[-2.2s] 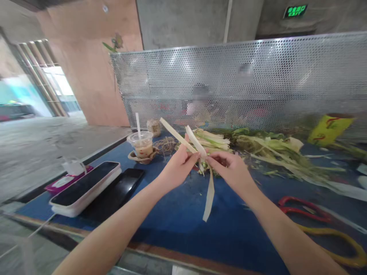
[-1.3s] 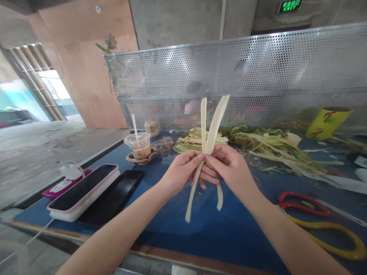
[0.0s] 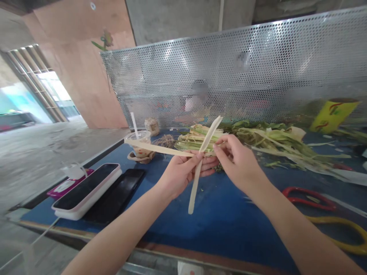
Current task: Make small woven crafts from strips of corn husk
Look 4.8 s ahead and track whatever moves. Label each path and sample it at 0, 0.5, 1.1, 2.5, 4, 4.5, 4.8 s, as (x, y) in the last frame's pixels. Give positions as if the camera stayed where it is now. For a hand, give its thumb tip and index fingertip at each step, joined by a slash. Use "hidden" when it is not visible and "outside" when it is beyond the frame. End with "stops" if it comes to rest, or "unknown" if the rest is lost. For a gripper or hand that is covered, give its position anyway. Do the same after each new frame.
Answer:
woven pale corn husk strips: (202, 155) (191, 147) (192, 149) (195, 152) (193, 154) (200, 159) (196, 159)
left hand: (203, 154)/(208, 156) (193, 145)/(196, 147) (196, 148)/(198, 145) (199, 153)/(204, 148) (196, 152)/(198, 149) (203, 161)/(205, 156) (198, 159)/(199, 154)
right hand: (214, 148)/(216, 148) (201, 164)/(187, 160) (201, 173)/(195, 176) (224, 153)/(219, 149) (200, 173)/(194, 176) (208, 156)/(209, 154) (208, 162)/(211, 160)

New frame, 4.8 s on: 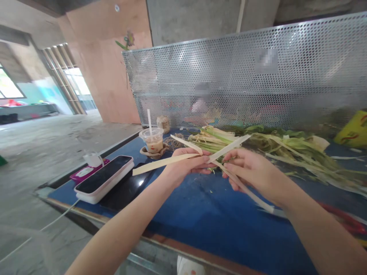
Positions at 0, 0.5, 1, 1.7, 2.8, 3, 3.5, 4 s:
woven pale corn husk strips: (210, 158) (215, 162) (217, 169) (220, 171) (208, 166) (209, 161) (215, 149) (212, 152)
left hand: (212, 159)/(213, 154) (219, 167)/(222, 166) (231, 178)/(228, 183) (231, 175)/(231, 186) (229, 185)/(221, 180) (233, 185)/(217, 175) (214, 152)/(219, 154) (207, 149)/(210, 152)
right hand: (223, 162)/(226, 161) (225, 160)/(218, 161) (217, 165)/(222, 157) (221, 162)/(221, 161) (231, 171)/(209, 170) (230, 167)/(210, 164) (233, 159)/(215, 151) (229, 160)/(215, 147)

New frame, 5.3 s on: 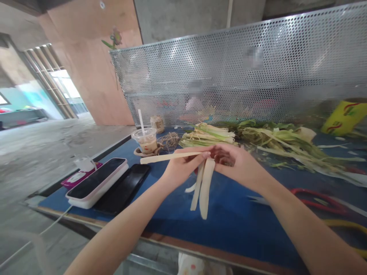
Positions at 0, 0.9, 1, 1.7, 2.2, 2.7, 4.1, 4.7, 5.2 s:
woven pale corn husk strips: (209, 157) (202, 163) (203, 163) (210, 163) (210, 162) (216, 164) (206, 157) (210, 154) (207, 154)
left hand: (208, 154)/(213, 152) (205, 158)/(210, 164) (205, 158)/(209, 163) (209, 161)/(213, 160) (210, 164)/(217, 159) (217, 168)/(224, 169) (203, 148)/(208, 156) (209, 158)/(214, 155) (209, 159)/(211, 151)
right hand: (209, 163)/(206, 154) (209, 168)/(198, 166) (209, 167)/(199, 165) (216, 163)/(206, 161) (216, 168)/(211, 172) (214, 159)/(213, 162) (216, 158)/(210, 159) (215, 150)/(213, 152) (214, 152)/(212, 152)

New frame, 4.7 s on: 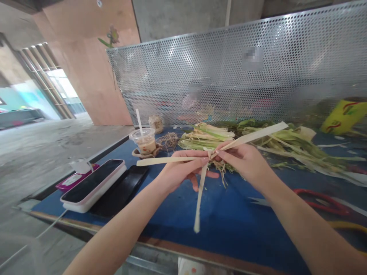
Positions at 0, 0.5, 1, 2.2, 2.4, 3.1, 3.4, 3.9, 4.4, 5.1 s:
woven pale corn husk strips: (211, 156) (208, 156) (206, 157) (210, 159) (209, 159) (203, 162) (203, 161) (208, 165) stops
left hand: (210, 160)/(215, 156) (210, 161)/(212, 152) (207, 158)/(208, 158) (210, 162)/(211, 160) (211, 161)/(209, 159) (204, 160)/(203, 160) (203, 160)/(204, 160) (213, 168)/(210, 167) (214, 168)/(214, 164) (213, 170)/(216, 164)
right hand: (216, 152)/(214, 153) (215, 153)/(212, 154) (214, 160)/(224, 170) (214, 154)/(210, 153) (212, 156)/(213, 152) (215, 169)/(202, 164) (214, 170)/(201, 164) (215, 165)/(213, 158) (216, 159)/(219, 160) (211, 166)/(211, 166)

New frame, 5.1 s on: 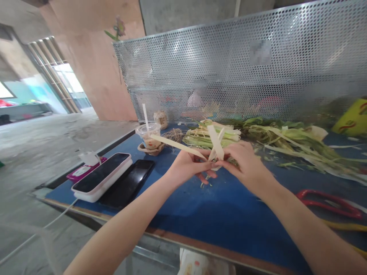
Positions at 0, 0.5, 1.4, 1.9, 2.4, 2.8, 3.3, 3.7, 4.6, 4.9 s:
woven pale corn husk strips: (215, 160) (218, 166) (220, 161) (219, 164) (217, 166) (214, 165) (214, 168) stops
left hand: (220, 165)/(223, 160) (227, 177)/(228, 171) (221, 161)/(225, 166) (218, 165)/(224, 161) (219, 169)/(225, 163) (212, 164)/(219, 160) (219, 166)/(222, 171) (219, 173)/(221, 168) (219, 181)/(219, 176) (223, 183)/(222, 179)
right hand: (217, 161)/(217, 162) (214, 163)/(223, 170) (223, 162)/(224, 162) (226, 162)/(226, 164) (228, 165)/(225, 165) (219, 175)/(216, 155) (225, 171)/(222, 169) (223, 167)/(217, 164) (214, 169)/(221, 169) (212, 169)/(207, 156)

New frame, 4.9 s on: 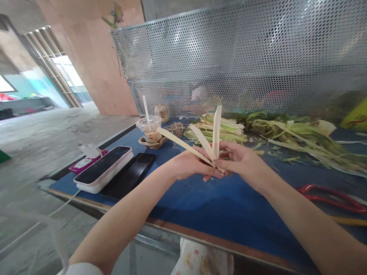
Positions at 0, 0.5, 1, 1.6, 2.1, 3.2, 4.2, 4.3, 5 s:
woven pale corn husk strips: (216, 163) (221, 154) (222, 152) (222, 152) (221, 156) (227, 160) (224, 162) (224, 161) (228, 160)
left hand: (226, 177)/(225, 173) (225, 159)/(220, 155) (224, 157)/(225, 153) (224, 148)/(224, 154) (219, 153)/(219, 156) (231, 161)/(226, 163) (227, 160)/(226, 164) (224, 163)/(226, 163) (224, 170)/(230, 159)
right hand: (215, 162)/(209, 149) (222, 151)/(225, 149) (222, 149)/(227, 148) (225, 150)/(233, 149) (225, 150)/(226, 144) (226, 147)/(222, 142) (229, 167)/(221, 169) (231, 164)/(221, 165) (240, 161)/(230, 166)

